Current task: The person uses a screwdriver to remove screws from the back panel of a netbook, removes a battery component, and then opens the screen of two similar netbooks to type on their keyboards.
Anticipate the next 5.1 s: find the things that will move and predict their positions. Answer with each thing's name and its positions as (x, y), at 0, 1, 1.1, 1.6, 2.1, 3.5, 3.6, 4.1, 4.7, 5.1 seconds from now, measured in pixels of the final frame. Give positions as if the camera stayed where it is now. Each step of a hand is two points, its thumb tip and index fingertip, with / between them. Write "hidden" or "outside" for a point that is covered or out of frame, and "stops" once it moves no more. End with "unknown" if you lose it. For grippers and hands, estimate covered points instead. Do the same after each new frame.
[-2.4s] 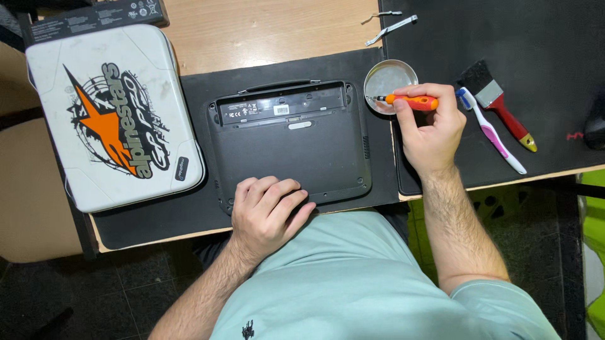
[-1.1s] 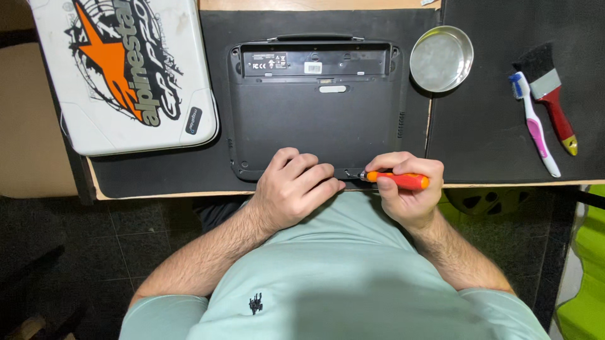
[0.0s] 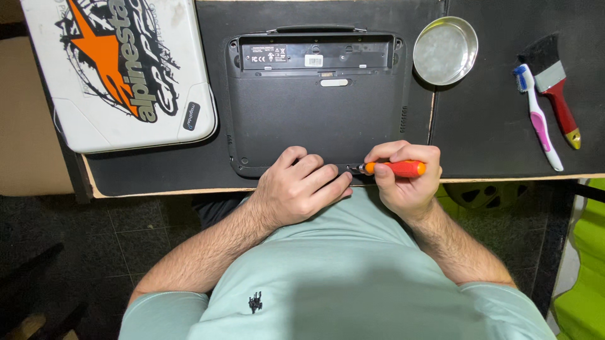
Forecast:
orange and red screwdriver: (389, 169) (397, 169) (398, 169) (396, 171) (394, 172) (389, 172) (387, 175) (361, 176) hidden hidden
left hand: (351, 188)/(348, 177) (350, 177)/(346, 171) (349, 179)/(345, 171) (345, 178)/(345, 172) (346, 178)/(344, 174) (347, 177)/(342, 175) (346, 178)/(344, 174) (337, 170)/(342, 174) (339, 173)/(334, 178) (337, 171)/(336, 178)
right hand: (376, 161)/(392, 160) (388, 164)/(401, 161) (389, 164)/(403, 160) (383, 166)/(400, 165) (382, 168)/(399, 165) (376, 163)/(392, 165) (364, 165)/(384, 167) (357, 182)/(394, 194) (378, 182)/(374, 194) (370, 181)/(373, 196)

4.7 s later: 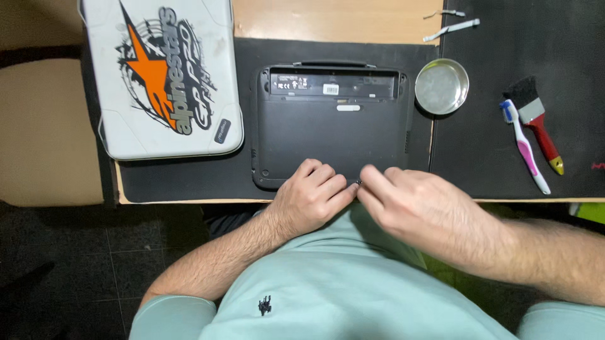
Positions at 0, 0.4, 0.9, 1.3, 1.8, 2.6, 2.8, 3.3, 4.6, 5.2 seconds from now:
right hand: (387, 192)/(384, 204) (380, 192)/(383, 206) (383, 190)/(385, 186) (405, 185)/(390, 198) (384, 191)/(383, 204) (375, 191)/(380, 190) (379, 194)/(382, 191) (378, 192)/(376, 189) (378, 189)/(376, 191) (375, 183)/(375, 185)

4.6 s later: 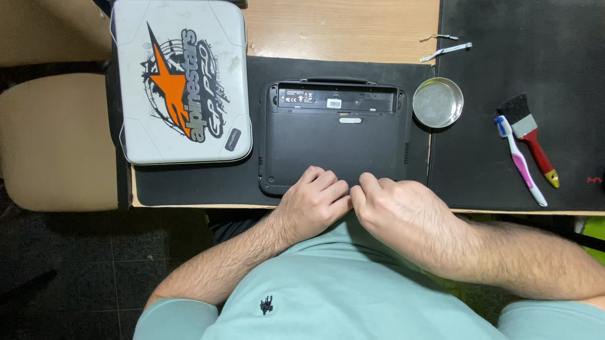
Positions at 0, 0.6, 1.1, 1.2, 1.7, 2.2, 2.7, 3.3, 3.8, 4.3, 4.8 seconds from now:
orange and red screwdriver: hidden hidden (399, 181) (464, 160) (475, 137) (470, 123) stops
long black netbook battery: hidden hidden outside outside outside outside outside outside (288, 51) (320, 69) (324, 29)
left hand: (356, 197)/(341, 204) (358, 198)/(342, 203) (354, 191)/(359, 193) (353, 190)/(358, 192) (353, 189)/(344, 191) (185, 24)/outside (165, 15)/outside outside (246, 84)/(234, 71) (264, 101)/(262, 89) (278, 90)/(271, 74)
right hand: (378, 198)/(376, 199) (376, 192)/(376, 194) (408, 187)/(400, 179) (460, 155)/(462, 153) (470, 132)/(478, 130) (275, 45)/(274, 12) (249, 9)/outside outside (355, 92)/(348, 92) (377, 127)/(376, 106) (383, 95)/(389, 86)

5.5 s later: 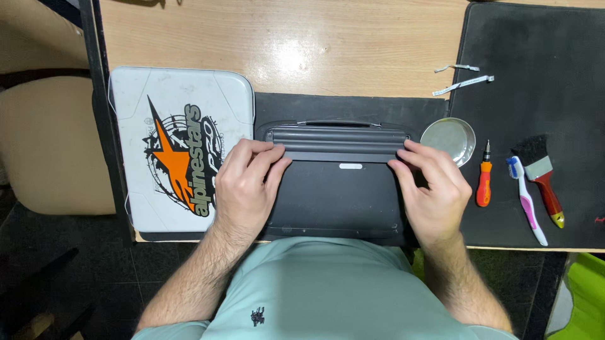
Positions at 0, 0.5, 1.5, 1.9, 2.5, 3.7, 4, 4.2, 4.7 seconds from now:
dark gray netbook with white interior: (337, 181) (337, 181) (337, 181) (337, 181) (333, 183) (376, 196) (384, 184) (392, 182) (416, 189)
long black netbook battery: (338, 144) (339, 142) (371, 176) (371, 176) (371, 176) hidden hidden hidden hidden
round metal tin: (449, 142) (449, 142) (449, 142) (482, 118) (525, 102) stops
left hand: (287, 155)/(280, 150) (321, 185)/(310, 159) (332, 199)/(320, 160) (332, 200)/(320, 162) (386, 153)/(341, 123) (303, 190)/(322, 169) (321, 191)/(303, 149) (352, 215)/(362, 194) (347, 233)/(357, 173)
right hand: (393, 156)/(399, 152) (365, 179)/(371, 162) (430, 172)/(465, 134) (459, 141)/(496, 89) (393, 218)/(413, 170) (442, 186)/(449, 163) (432, 177)/(459, 156) (440, 180)/(474, 156) (455, 186)/(492, 162)

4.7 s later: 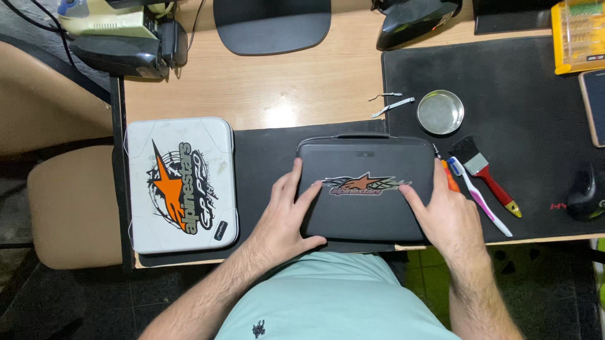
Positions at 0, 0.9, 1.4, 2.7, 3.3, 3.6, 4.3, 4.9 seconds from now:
white netbook with Alpinestars sticker and black keyboard: (182, 186) (182, 186) (182, 186) (217, 199) (231, 195) (233, 195) (229, 194) (223, 181)
left hand: (320, 240)/(318, 183) (314, 80)/(318, 92) (306, 130)/(287, 88) (256, 241)/(240, 157) (273, 237)/(266, 161) (263, 246)/(277, 180) (224, 200)/(229, 175) (181, 75)/(148, 43)
right hand: (403, 185)/(434, 165) (416, 237)/(430, 199) (410, 231)/(421, 202) (273, 257)/(270, 249) (294, 240)/(292, 241) (301, 241)/(289, 239) (288, 243)/(284, 231) (288, 246)/(282, 231)

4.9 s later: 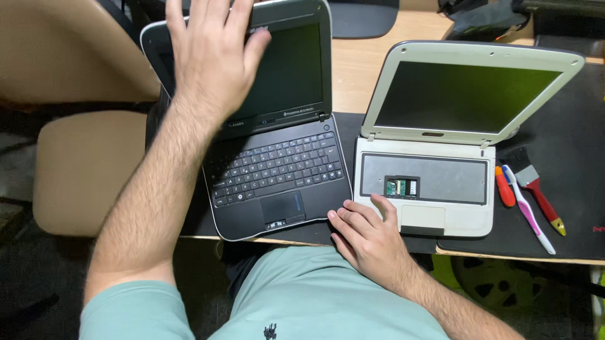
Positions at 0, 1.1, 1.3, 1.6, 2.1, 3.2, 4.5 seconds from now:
white netbook with Alpinestars sticker and black keyboard: (272, 156) (273, 160) (274, 157) (279, 163) (279, 163) (279, 163) (269, 175)
left hand: (267, 32)/outside (275, 217)/(226, 171) (284, 209)/(250, 176) (283, 202)/(264, 175) (283, 202)/(270, 175) (276, 97)/(249, 54) (287, 225)/(280, 230)
right hand: (333, 232)/(331, 215) (307, 212)/(328, 155) (303, 208)/(313, 172) (290, 214)/(290, 179) (276, 226)/(282, 174) (427, 116)/(468, 74) (424, 239)/(418, 231)

